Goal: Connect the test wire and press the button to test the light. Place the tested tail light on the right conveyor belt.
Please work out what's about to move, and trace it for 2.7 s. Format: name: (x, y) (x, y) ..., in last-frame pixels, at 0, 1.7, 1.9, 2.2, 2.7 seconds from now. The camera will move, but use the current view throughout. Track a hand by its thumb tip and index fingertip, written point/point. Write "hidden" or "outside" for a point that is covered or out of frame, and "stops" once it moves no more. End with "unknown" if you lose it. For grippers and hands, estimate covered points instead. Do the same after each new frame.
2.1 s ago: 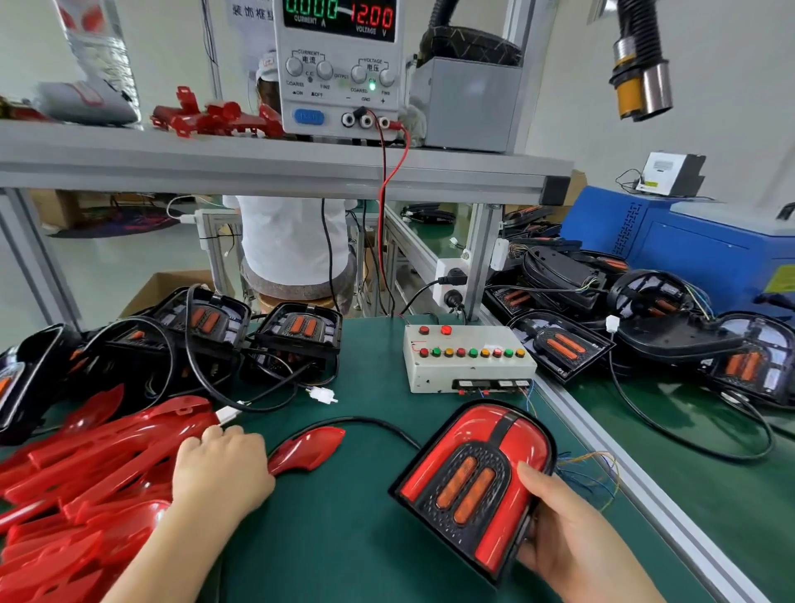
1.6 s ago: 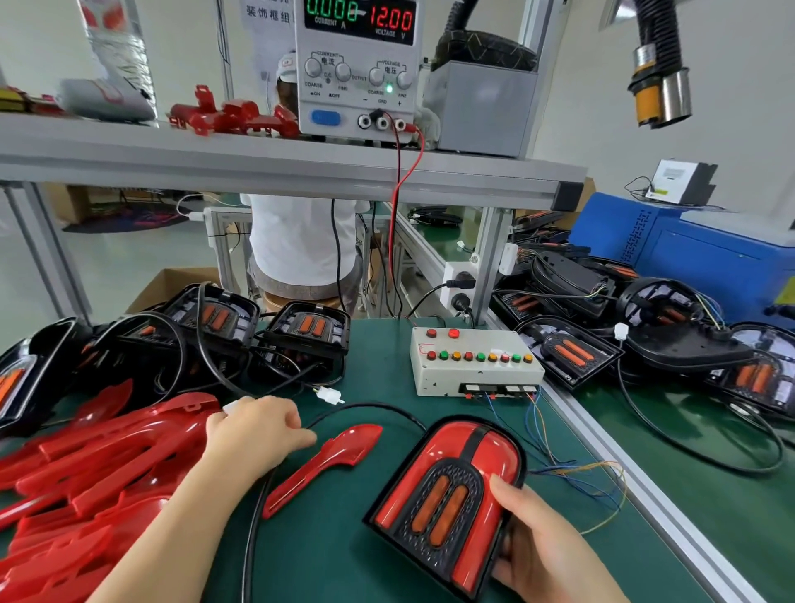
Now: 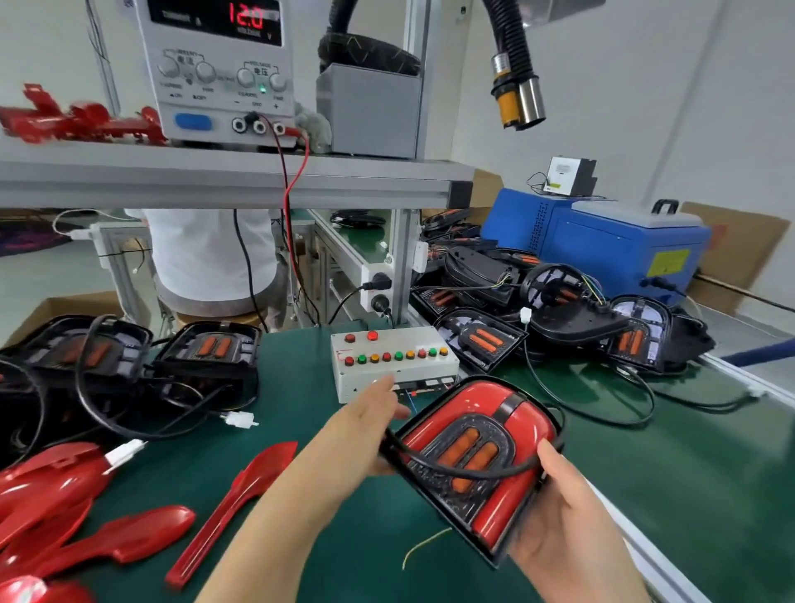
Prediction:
assembled red and black tail light: (472, 463) hidden (562, 430) stops
black tail light base with cable: (214, 352) (214, 352) (212, 350) (210, 348) (194, 347)

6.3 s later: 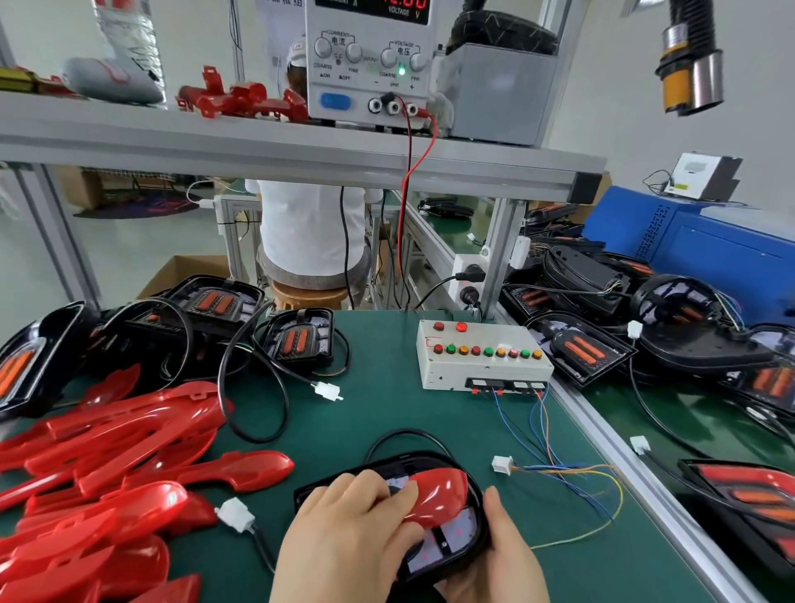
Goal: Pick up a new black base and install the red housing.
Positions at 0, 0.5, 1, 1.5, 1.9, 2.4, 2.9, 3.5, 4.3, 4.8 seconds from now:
black tail light base with cable: (404, 522) (382, 524) (376, 525) (374, 516) (368, 484) (369, 482) (367, 483) (392, 478) (404, 463) (411, 464)
curved red plastic cover: (422, 500) (432, 556) (411, 530) (422, 545) (414, 498) (417, 507) (412, 511) (411, 510) (424, 498) (440, 493)
left hand: (415, 525)/(416, 502) (429, 597)/(423, 566) (407, 557)/(400, 526) (411, 567)/(405, 537) (392, 525)/(397, 490) (402, 528)/(401, 502) (398, 526)/(396, 498) (367, 518)/(364, 480) (363, 516)/(368, 474) (398, 537)/(386, 475)
right hand: (435, 483)/(400, 515) (472, 498)/(428, 486) (465, 514)/(433, 484) (459, 494)/(423, 478) (432, 456)/(414, 444) (432, 455)/(414, 441) (411, 479)/(416, 438) (440, 464)/(433, 433) (489, 436)/(433, 432) (389, 513)/(359, 500)

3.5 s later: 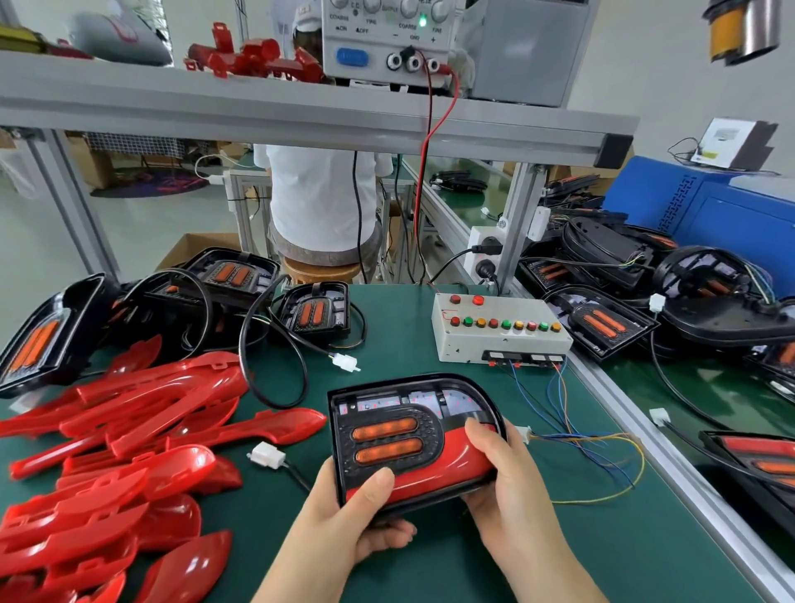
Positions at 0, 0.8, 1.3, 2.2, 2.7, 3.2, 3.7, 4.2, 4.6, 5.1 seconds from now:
black tail light base with cable: (414, 444) (425, 430) (433, 431) (429, 432) (405, 450) (387, 466) (388, 467) (389, 472) (390, 476) (391, 487)
curved red plastic cover: (435, 474) (448, 463) (467, 458) (456, 456) (426, 475) (409, 492) (410, 494) (412, 498) (412, 504) (410, 514)
curved red plastic cover: (159, 374) (159, 374) (159, 374) (159, 374) (195, 366) (209, 358) (173, 376) (184, 328) (189, 328) (411, 423)
left hand: (391, 481)/(386, 447) (387, 479)/(390, 440) (423, 498)/(408, 442) (386, 449)/(369, 422) (197, 356)/(179, 349) (206, 346)/(196, 351) (206, 372)/(214, 347) (170, 320)/(168, 319) (200, 333)/(201, 298) (434, 441)/(436, 383)
right hand: (462, 431)/(453, 402) (512, 405)/(453, 401) (413, 477)/(381, 465) (478, 413)/(449, 406) (463, 418)/(433, 423) (448, 429)/(417, 439) (448, 431)/(416, 441) (460, 426)/(410, 446) (468, 422)/(416, 438) (464, 420)/(417, 437)

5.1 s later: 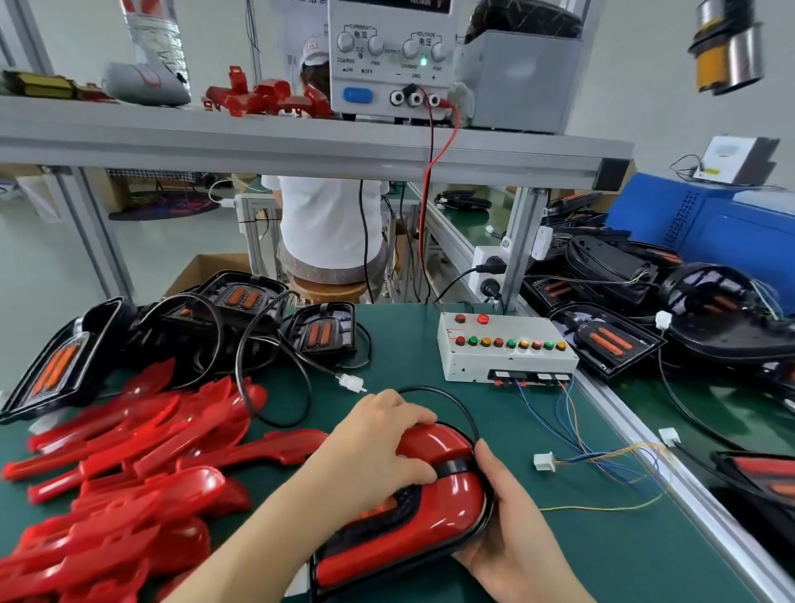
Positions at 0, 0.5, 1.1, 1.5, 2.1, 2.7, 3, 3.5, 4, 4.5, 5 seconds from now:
curved red plastic cover: (416, 444) (412, 449) (417, 451) (413, 450) (426, 451) (431, 450) (425, 444) (422, 427) (398, 428) (424, 437) (430, 441)
left hand: (440, 462)/(441, 404) (431, 450)/(443, 418) (435, 457)/(451, 425) (429, 426)/(401, 456) (431, 438)/(434, 419) (429, 454)/(449, 429) (425, 446)/(442, 417) (420, 431)/(438, 407) (417, 420)/(434, 397) (431, 440)/(452, 418) (431, 448)/(449, 424)
right hand: (469, 441)/(423, 458) (464, 451)/(425, 459) (451, 464)/(432, 452) (454, 462)/(432, 453) (458, 454)/(432, 451) (482, 436)/(432, 457) (479, 436)/(433, 451) (477, 438)/(429, 452) (478, 436)/(428, 453) (481, 435)/(433, 449) (474, 438)/(434, 451)

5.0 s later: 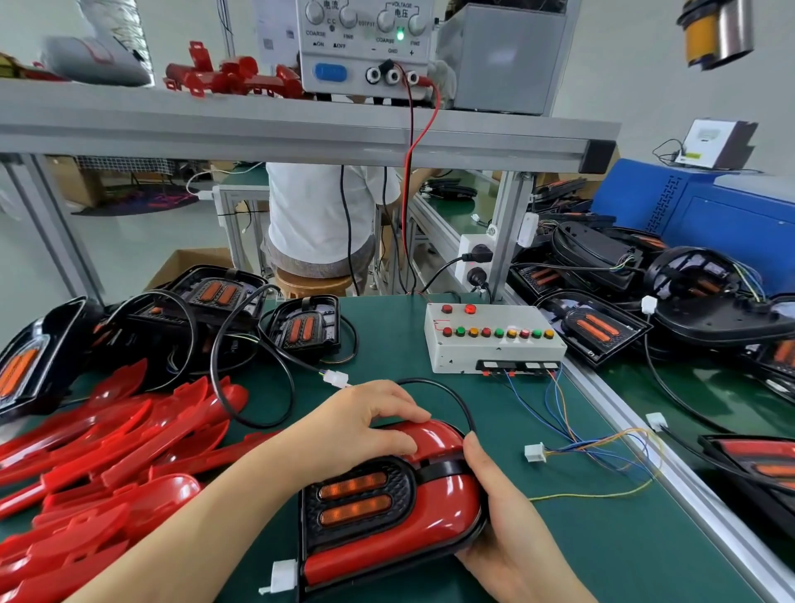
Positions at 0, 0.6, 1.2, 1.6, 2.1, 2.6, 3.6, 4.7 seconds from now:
curved red plastic cover: (416, 439) (407, 442) (405, 443) (407, 429) (410, 446) (405, 447) (403, 452) (401, 452)
left hand: (418, 445)/(436, 419) (408, 461)/(436, 418) (412, 466)/(432, 412) (420, 452)/(433, 398) (419, 467)/(440, 410) (411, 408)/(391, 437) (420, 406)/(415, 430) (408, 404)/(381, 423)
right hand: (462, 433)/(422, 447) (476, 428)/(423, 456) (474, 429)/(423, 455) (473, 429)/(420, 455) (464, 432)/(419, 453) (443, 452)/(421, 452) (444, 452)/(419, 448) (447, 458)/(424, 452)

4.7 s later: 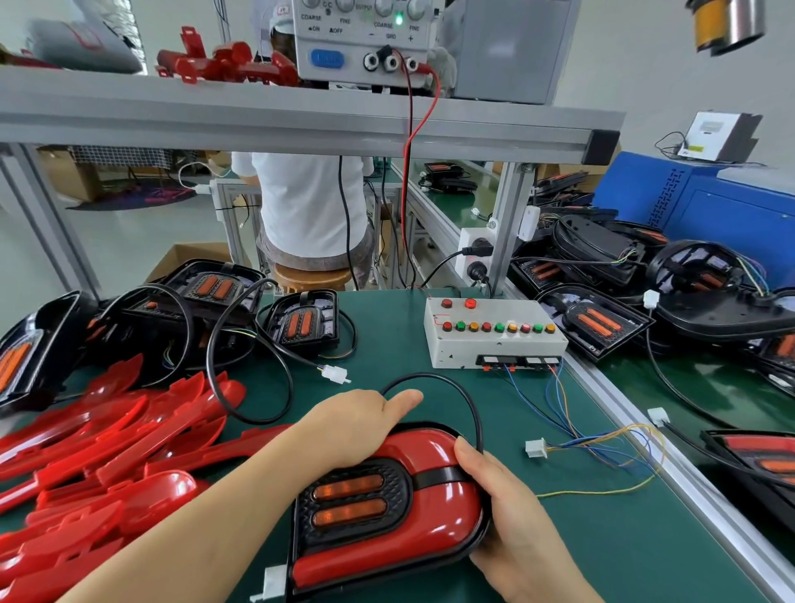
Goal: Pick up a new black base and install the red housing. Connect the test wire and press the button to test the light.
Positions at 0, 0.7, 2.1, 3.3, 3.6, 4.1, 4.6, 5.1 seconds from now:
black tail light base with cable: (385, 504) (385, 505) (426, 474) (396, 443) (392, 431) (377, 434) (385, 427) (385, 427)
curved red plastic cover: (405, 540) (405, 541) (466, 493) (435, 433) (425, 420) (411, 421) (411, 385) (411, 385)
curved red plastic cover: (400, 448) (401, 448) (403, 427) (360, 423) (359, 405) stops
colored test wires with white connector: (537, 448) (537, 448) (537, 448) (537, 448) (537, 448) (537, 448) (537, 448) (535, 426)
left hand: (407, 399)/(380, 418) (381, 405)/(416, 381) (397, 397)/(408, 444) (370, 422)/(384, 439) (366, 413)/(373, 428) (356, 415)/(359, 352) (491, 418)/(507, 415) (472, 353)/(494, 357)
right hand: (447, 454)/(423, 448) (451, 444)/(429, 446) (462, 432)/(427, 437) (476, 470)/(480, 418) (421, 584)/(405, 593) (424, 590)/(444, 592) (481, 434)/(483, 445) (545, 414)/(535, 420)

